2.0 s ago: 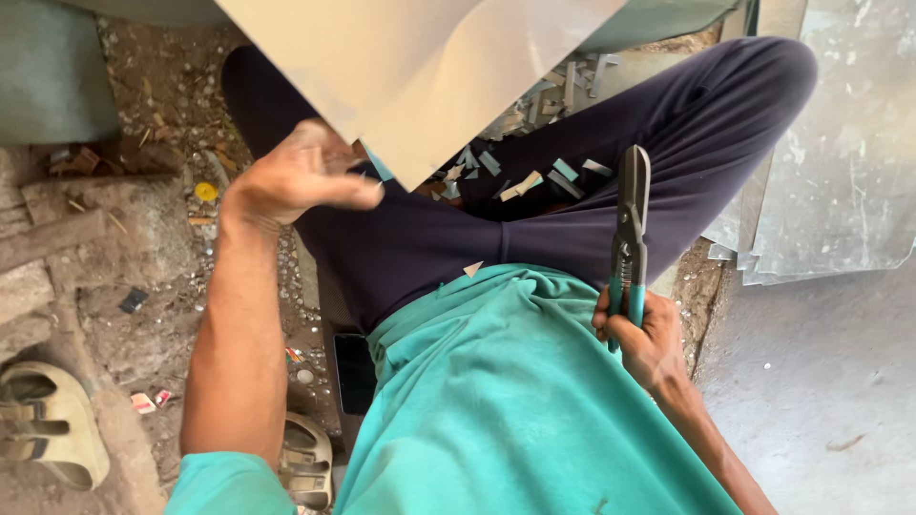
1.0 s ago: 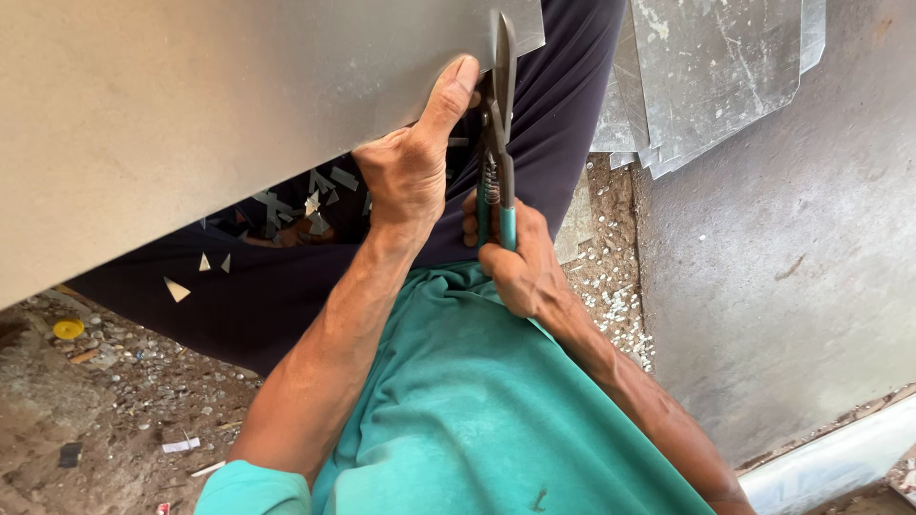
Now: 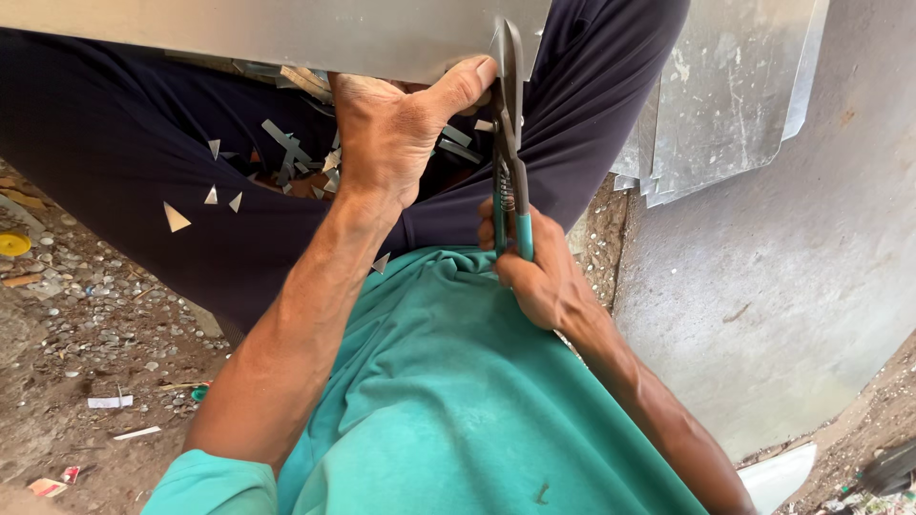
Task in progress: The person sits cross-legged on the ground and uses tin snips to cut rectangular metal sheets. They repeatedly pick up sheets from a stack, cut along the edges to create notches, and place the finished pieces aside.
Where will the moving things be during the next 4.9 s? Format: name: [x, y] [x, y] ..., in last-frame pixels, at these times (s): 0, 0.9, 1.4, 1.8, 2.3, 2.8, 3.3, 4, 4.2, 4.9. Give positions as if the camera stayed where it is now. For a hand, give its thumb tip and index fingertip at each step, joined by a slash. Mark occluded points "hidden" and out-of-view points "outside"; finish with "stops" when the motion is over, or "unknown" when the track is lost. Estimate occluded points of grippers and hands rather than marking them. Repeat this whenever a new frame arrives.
teal-handled tin snips: [508, 147] [524, 182] [434, 205] [442, 186] [443, 205] [457, 131] [502, 269] [481, 195] [478, 205] [441, 165]
rectangular metal sheet: [301, 31] [205, 67] [186, 80] outside outside outside outside hidden hidden hidden
left hand: [485, 72]/[478, 56] [269, 123]/[287, 106] [278, 186]/[253, 144] [231, 199]/[224, 143] [674, 182]/[683, 149] outside outside unknown
right hand: [512, 269]/[488, 223] [572, 282]/[533, 235] [509, 308]/[464, 260] [505, 251]/[518, 247] [476, 286]/[471, 273] [465, 271]/[457, 240] [494, 301]/[475, 285] [494, 278]/[476, 267] [493, 286]/[477, 274] [480, 260]/[466, 246]

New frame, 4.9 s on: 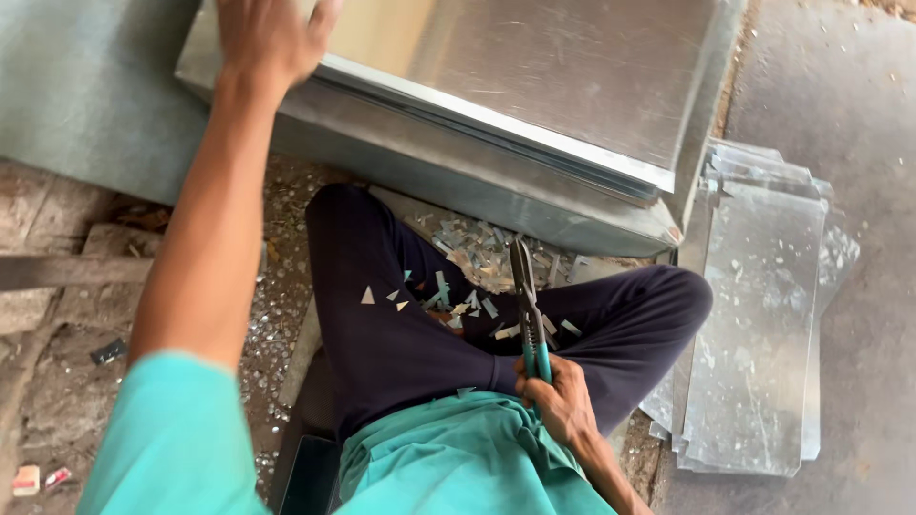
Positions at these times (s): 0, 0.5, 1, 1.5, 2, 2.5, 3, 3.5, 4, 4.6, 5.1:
teal-handled tin snips: [530, 315] [532, 337] [528, 321] [534, 330] [530, 311] [541, 338] [606, 402] [610, 396] [600, 399] [601, 382] [582, 371]
rectangular metal sheet: [494, 57] [494, 57] [513, 79] [565, 178] [537, 206] [488, 228] [536, 271] [546, 276] [540, 278] [529, 262] [583, 229]
right hand: [530, 387]/[520, 378] [533, 403]/[524, 398] [536, 390]/[525, 377] [535, 413]/[512, 386] [541, 385]/[527, 366] [564, 398]/[552, 386] [563, 469]/[556, 416] [578, 462]/[577, 409] [563, 446]/[558, 423] [569, 424]/[564, 411] [590, 426]/[583, 422]

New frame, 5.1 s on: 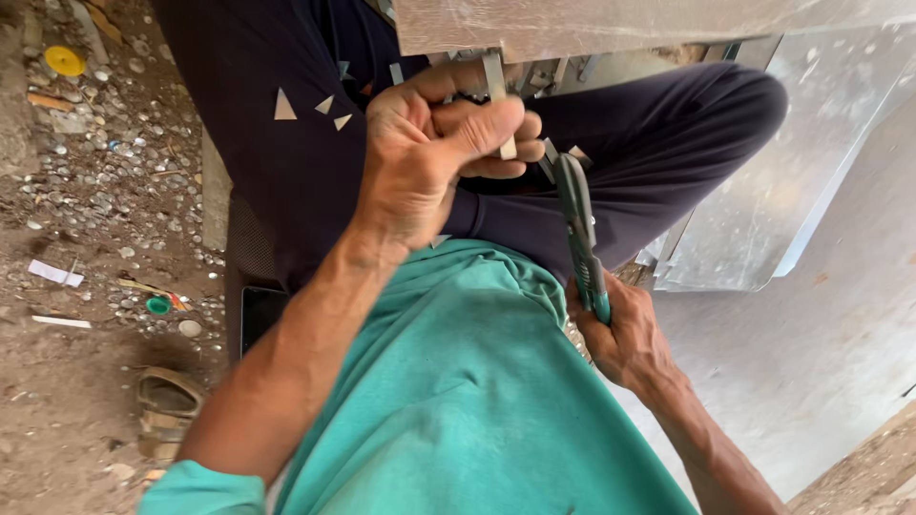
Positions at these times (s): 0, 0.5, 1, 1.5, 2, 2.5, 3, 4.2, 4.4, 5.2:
teal-handled tin snips: [581, 240] [503, 173] [510, 178] [562, 240] [568, 226] [548, 250] [509, 218] [550, 223] [572, 238] [564, 225]
rectangular metal sheet: [630, 21] [597, 23] [574, 39] [579, 109] [576, 121] [575, 68] outside outside outside [444, 68]
left hand: [499, 121]/[496, 87] [422, 81]/[415, 13] [417, 95]/[412, 41] [562, 155]/[558, 111] [565, 158]/[559, 130] [550, 54]/[552, 52] [328, 88]/[348, 47] [446, 117]/[441, 115] [442, 132]/[458, 133] [564, 143]/[573, 136]
right hand: [584, 308]/[576, 301] [516, 292]/[478, 239] [529, 275]/[521, 277] [545, 332]/[528, 280] [561, 325]/[544, 292] [562, 311]/[554, 310] [533, 303]/[521, 285] [546, 296]/[533, 287] [559, 299]/[548, 284] [540, 313]/[525, 266]

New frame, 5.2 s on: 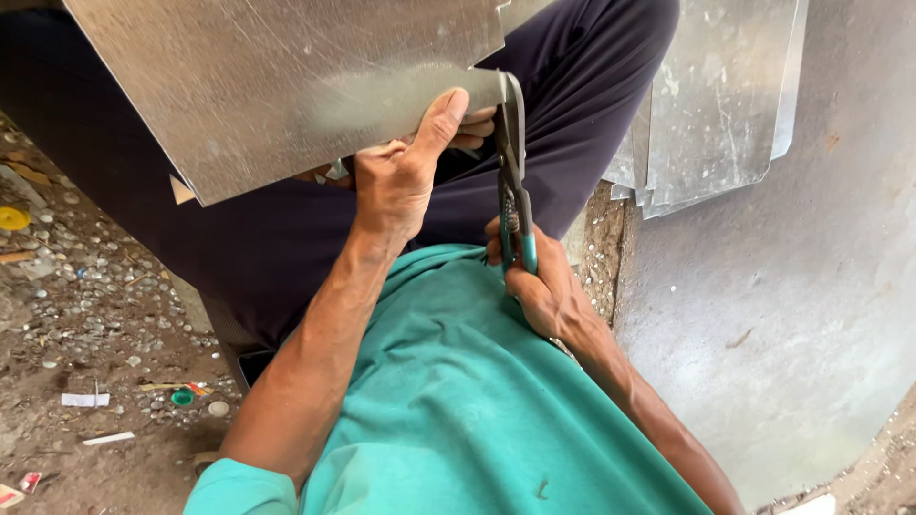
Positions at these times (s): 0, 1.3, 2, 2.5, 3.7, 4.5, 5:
teal-handled tin snips: [515, 179] [521, 181] [397, 202] [460, 241] [348, 141] [535, 192] [529, 187]
rectangular metal sheet: [293, 79] [333, 82] [352, 56] outside outside outside outside
left hand: [456, 103]/[469, 89] [296, 130]/[312, 122] [267, 202]/[226, 198] outside/[226, 51] [113, 199]/[88, 198] outside/[27, 122] [319, 112]/[346, 97]
right hand: [520, 279]/[492, 234] [521, 286]/[503, 265] [458, 273]/[446, 263] [489, 299]/[485, 288] [437, 190]/[405, 171] [576, 272]/[577, 271] [567, 275]/[523, 249]

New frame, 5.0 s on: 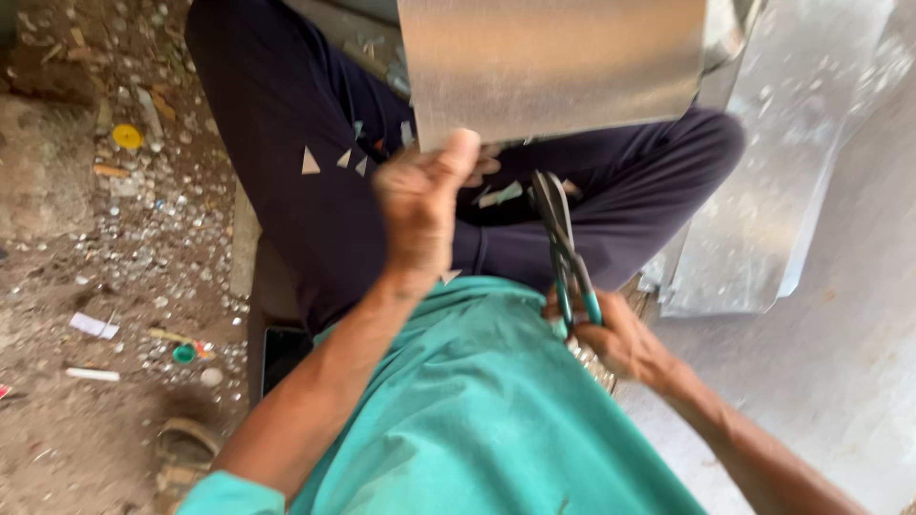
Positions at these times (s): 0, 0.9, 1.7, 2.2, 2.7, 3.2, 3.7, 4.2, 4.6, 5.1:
teal-handled tin snips: [565, 255] [528, 210] [570, 240] [542, 278] [479, 246] [479, 240] [532, 267] [593, 239] [586, 235] [569, 245]
rectangular metal sheet: [551, 60] [537, 105] [462, 108] [531, 130] [475, 126] [475, 129] [514, 121] [488, 71] [501, 85] [506, 13]
left hand: [464, 138]/[478, 136] [405, 41]/[393, 100] [586, 161]/[582, 151] [545, 139]/[533, 144] [421, 201]/[391, 139] [426, 207]/[401, 153] [444, 159]/[459, 150] [623, 167]/[611, 155] [625, 172]/[617, 157] [603, 161]/[586, 146]
right hand: [581, 336]/[546, 306] [588, 277]/[575, 277] [544, 321]/[532, 295] [540, 362]/[528, 358] [521, 345]/[472, 292] [520, 333]/[495, 311] [561, 344]/[534, 314] [549, 326]/[538, 275] [553, 315]/[545, 278] [589, 316]/[592, 311]

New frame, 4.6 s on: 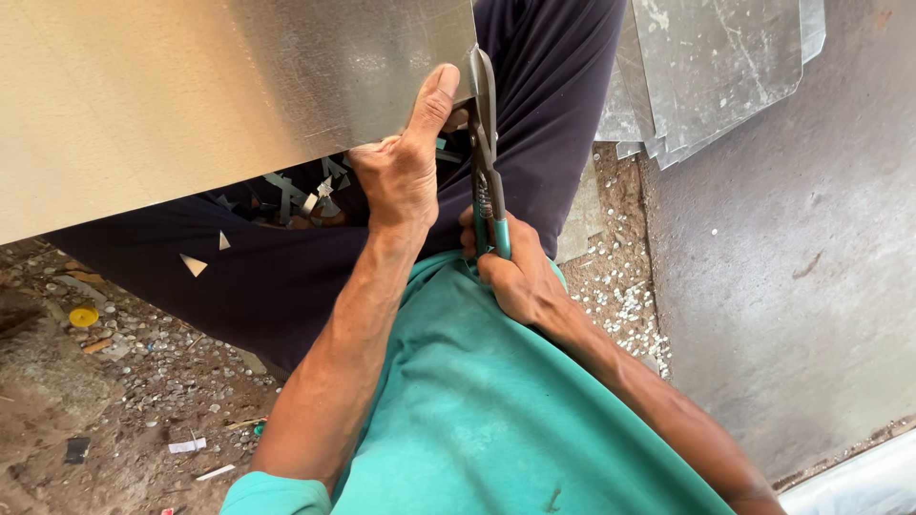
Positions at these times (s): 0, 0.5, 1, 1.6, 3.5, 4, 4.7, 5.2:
teal-handled tin snips: [487, 157] [492, 167] [481, 172] [483, 134] [386, 189] [385, 183] [383, 172] [439, 198]
rectangular metal sheet: [229, 93] [121, 38] outside outside outside stops
left hand: [449, 81]/[433, 67] [390, 102]/[368, 94] [298, 141]/[276, 121] [810, 136]/[763, 125] unknown
right hand: [489, 266]/[470, 227] [551, 232]/[554, 225] [502, 254]/[493, 247] [489, 250]/[474, 237] [427, 236]/[416, 218] unknown

